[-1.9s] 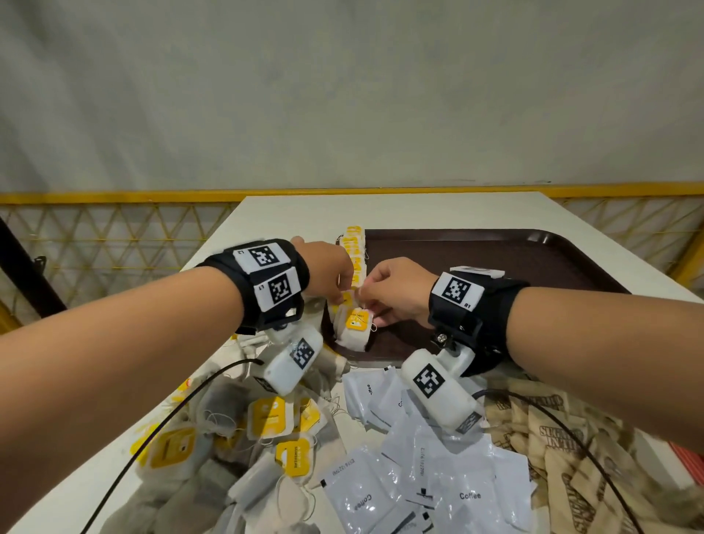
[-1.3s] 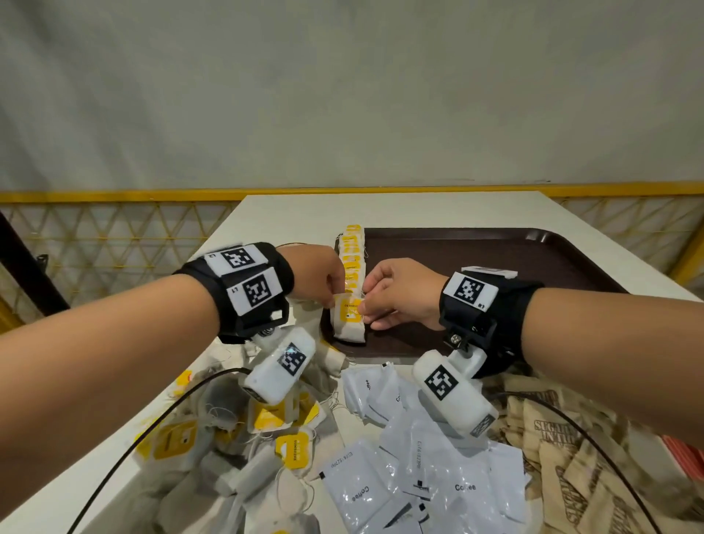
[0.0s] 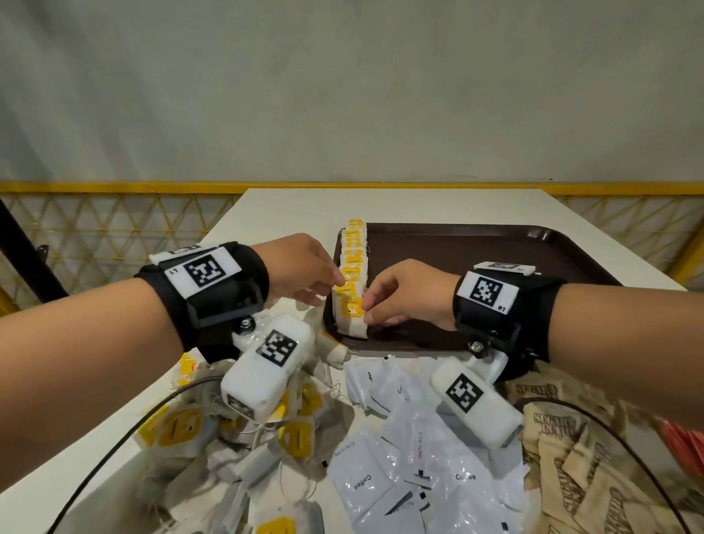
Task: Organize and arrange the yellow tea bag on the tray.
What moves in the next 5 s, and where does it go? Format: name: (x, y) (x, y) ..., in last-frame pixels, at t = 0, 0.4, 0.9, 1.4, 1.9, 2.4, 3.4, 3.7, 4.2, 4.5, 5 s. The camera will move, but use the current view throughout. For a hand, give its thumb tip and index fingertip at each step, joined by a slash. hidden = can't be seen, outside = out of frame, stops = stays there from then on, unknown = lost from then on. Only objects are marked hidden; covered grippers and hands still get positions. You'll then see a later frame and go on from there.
left hand: (337, 278)/(342, 287) (335, 289)/(350, 280) (338, 283)/(350, 269) (336, 279)/(347, 260) (333, 271)/(352, 253) (330, 268)/(346, 260) (341, 265)/(351, 264) (345, 259)/(352, 253) (333, 271)/(351, 269) (332, 269)/(352, 266) (327, 260)/(353, 253)
right hand: (364, 321)/(361, 312) (372, 309)/(357, 292) (377, 305)/(365, 290) (372, 287)/(356, 277) (372, 284)/(358, 274) (362, 282)/(363, 266) (369, 284)/(368, 274) (369, 290)/(366, 284) (372, 286)/(362, 277) (371, 282)/(362, 270) (378, 272)/(364, 266)

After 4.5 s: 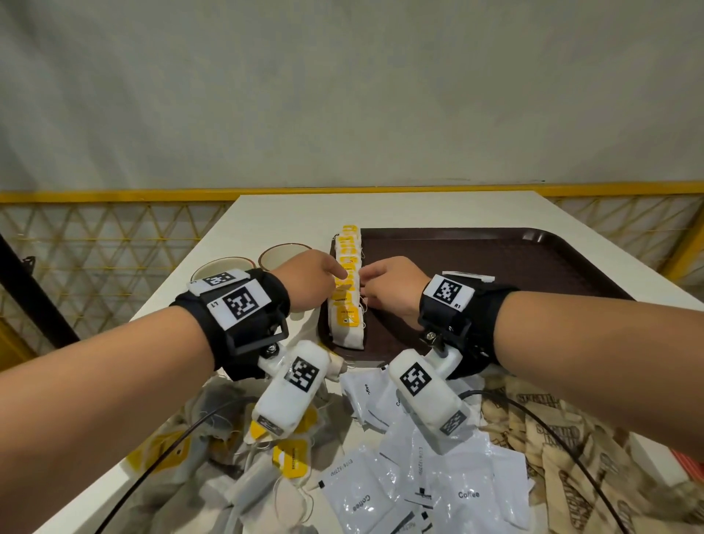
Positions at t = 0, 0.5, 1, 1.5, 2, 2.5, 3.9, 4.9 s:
row of yellow-tagged tea bags: (347, 286) (348, 286) (346, 286) (349, 287) (352, 284) (349, 285) (346, 285) (346, 272)
left hand: (326, 277)/(347, 273) (321, 268)/(347, 260) (332, 254)/(342, 259) (342, 263)/(337, 260) (335, 268)/(330, 259) (337, 249)/(336, 249) (327, 322)/(341, 291) (351, 220)/(343, 243)
right hand: (366, 289)/(357, 277) (373, 279)/(359, 272) (352, 271)/(353, 273) (361, 273)/(356, 276) (359, 286)/(363, 273) (363, 281)/(353, 271) (360, 316)/(353, 313) (349, 255)/(349, 261)

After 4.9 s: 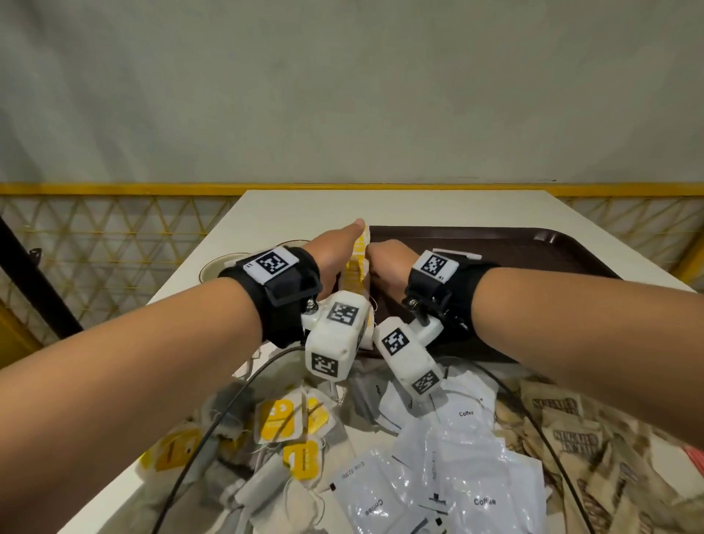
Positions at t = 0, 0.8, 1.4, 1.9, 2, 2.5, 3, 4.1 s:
stack of yellow-tagged tea bags: hidden (226, 399) (257, 343) (253, 343) (254, 342) (253, 268) (391, 250) (448, 316)
handful of yellow-tagged tea bags: hidden (282, 413) (302, 406) (302, 400) (301, 400) (325, 332) (469, 298) (499, 333)
left hand: (363, 218)/(353, 240) (219, 454)/(256, 407) (256, 352)/(260, 340) (252, 361)/(254, 356) (257, 359)/(253, 357) (268, 292)/(268, 280) (409, 256)/(416, 259) (447, 318)/(437, 318)
right hand: (359, 253)/(359, 259) (283, 478)/(273, 386) (300, 435)/(286, 361) (323, 456)/(287, 370) (329, 452)/(290, 373) (324, 344)/(301, 326) (459, 268)/(461, 268) (462, 305)/(453, 301)

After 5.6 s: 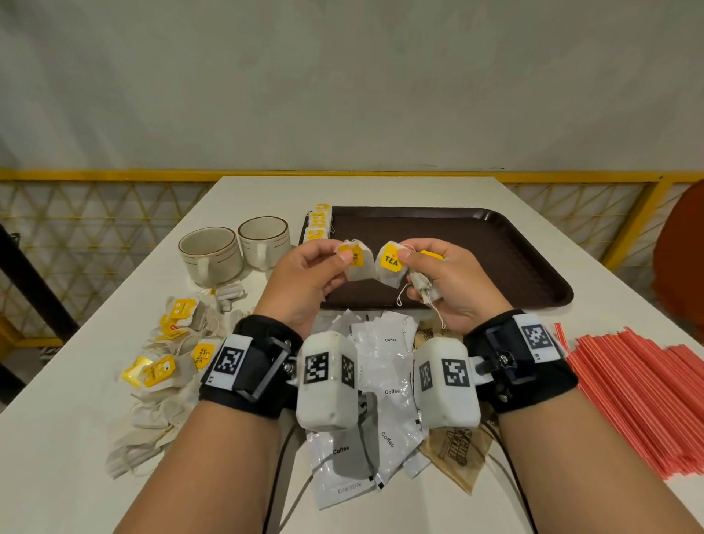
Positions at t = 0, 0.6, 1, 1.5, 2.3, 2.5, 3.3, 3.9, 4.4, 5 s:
stack of yellow-tagged tea bags: (355, 260) (342, 260) (365, 276) (372, 275) (375, 278) (360, 287) (351, 277) (345, 261) (361, 258) (368, 266)
handful of yellow-tagged tea bags: (422, 275) (426, 276) (410, 276) (415, 275) (402, 281) (399, 285) (408, 292) (435, 247) (410, 268) (416, 277)
tea bag with yellow TEA tag: (391, 264) (392, 274) (376, 276) (381, 274) hidden hidden hidden hidden hidden hidden
tea bag with yellow and red tag: hidden hidden hidden hidden hidden (374, 271) (364, 248) (385, 246) (372, 291) (376, 284)
left hand: (347, 255)/(350, 247) (334, 249)/(336, 242) (364, 266)/(366, 260) (363, 255)/(358, 250) (390, 269)/(388, 278) (364, 259)/(374, 274) (351, 248)/(362, 250) (339, 255)/(331, 235) (358, 257)/(355, 247) (361, 265)/(365, 252)
right hand: (398, 253)/(395, 251) (394, 256)/(390, 252) (379, 259)/(383, 257) (382, 256)/(390, 255) (395, 247)/(376, 253) (384, 257)/(372, 260) (380, 256)/(382, 254) (395, 237)/(395, 238) (367, 268)/(372, 256) (382, 266)/(384, 257)

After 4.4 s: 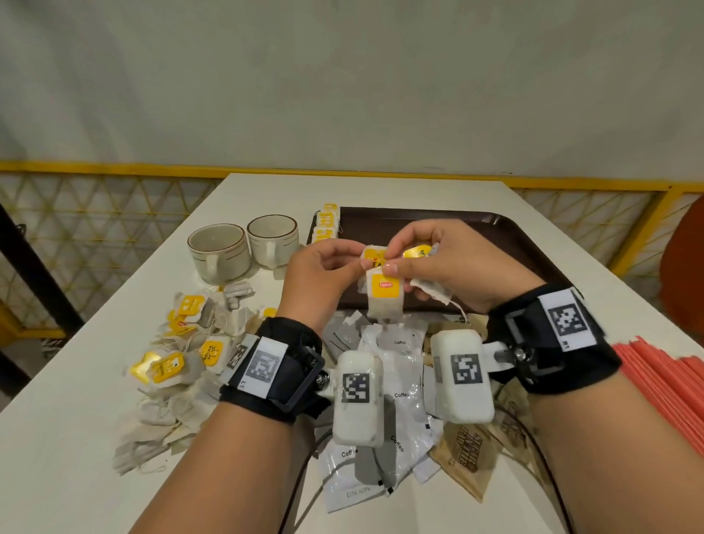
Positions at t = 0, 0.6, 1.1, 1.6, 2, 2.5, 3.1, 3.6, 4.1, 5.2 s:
stack of yellow-tagged tea bags: (373, 260) (380, 267) (375, 266) (380, 276) (387, 280) (391, 261) (389, 262) (354, 249) (364, 257) (385, 267)
handful of yellow-tagged tea bags: (425, 271) (429, 281) (420, 286) (418, 282) (419, 285) (414, 290) (410, 295) (411, 297) (394, 309) (395, 308)
tea bag with yellow and red tag: (385, 293) (387, 286) (372, 290) (382, 279) hidden hidden hidden hidden hidden hidden
left hand: (370, 259)/(368, 248) (373, 266)/(377, 253) (367, 264)/(370, 252) (368, 261)/(371, 250) (390, 274)/(397, 274) (398, 288)/(407, 270) (394, 281)/(401, 279) (356, 251)/(362, 252) (367, 261)/(373, 263) (382, 258)/(384, 240)
right hand: (381, 270)/(386, 258) (394, 268)/(396, 259) (385, 278)/(386, 278) (390, 260)/(393, 258) (403, 254)/(398, 250) (401, 256)/(380, 258) (395, 256)/(375, 268) (387, 267)/(377, 264) (386, 266)/(383, 262) (390, 262)/(398, 263)

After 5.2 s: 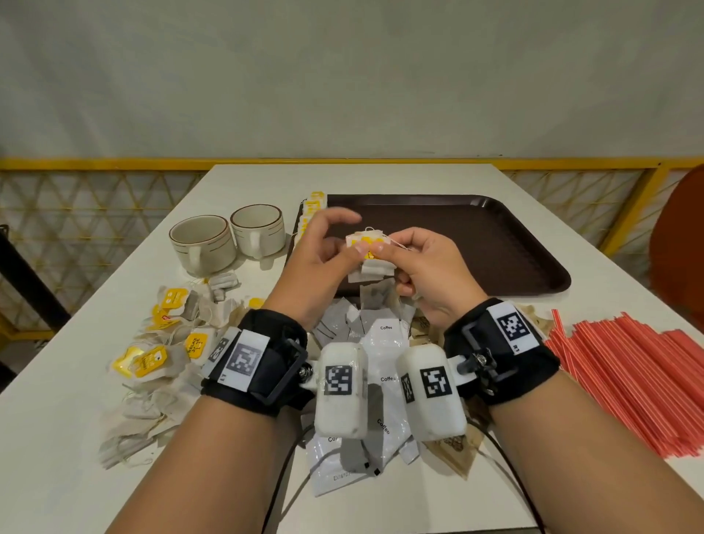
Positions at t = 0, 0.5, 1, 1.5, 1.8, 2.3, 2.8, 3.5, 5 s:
stack of yellow-tagged tea bags: (368, 252) (375, 280) (362, 250) (350, 240) (343, 248) (369, 260) (339, 247) (338, 247) (338, 204)
handful of yellow-tagged tea bags: (380, 293) (400, 282) (379, 290) (368, 272) (379, 257) (371, 264) hidden hidden hidden
tea bag with yellow TEA tag: hidden hidden hidden (378, 296) (378, 296) (378, 296) (378, 296) (382, 250) (338, 203)
left hand: (364, 243)/(365, 224) (391, 270)/(387, 279) (363, 262)/(369, 262) (358, 251)/(362, 239) (339, 245)/(336, 234) (356, 249)/(348, 243) (335, 240)/(318, 224) (334, 241)/(321, 227) (330, 188)/(333, 185)
right hand: (374, 247)/(382, 247) (409, 268)/(396, 219) (387, 249)/(377, 242) (364, 263)/(364, 252) (385, 250)/(383, 235) (372, 259)/(374, 232) (373, 274)/(373, 262) (388, 240)/(385, 236) (344, 190)/(345, 184)

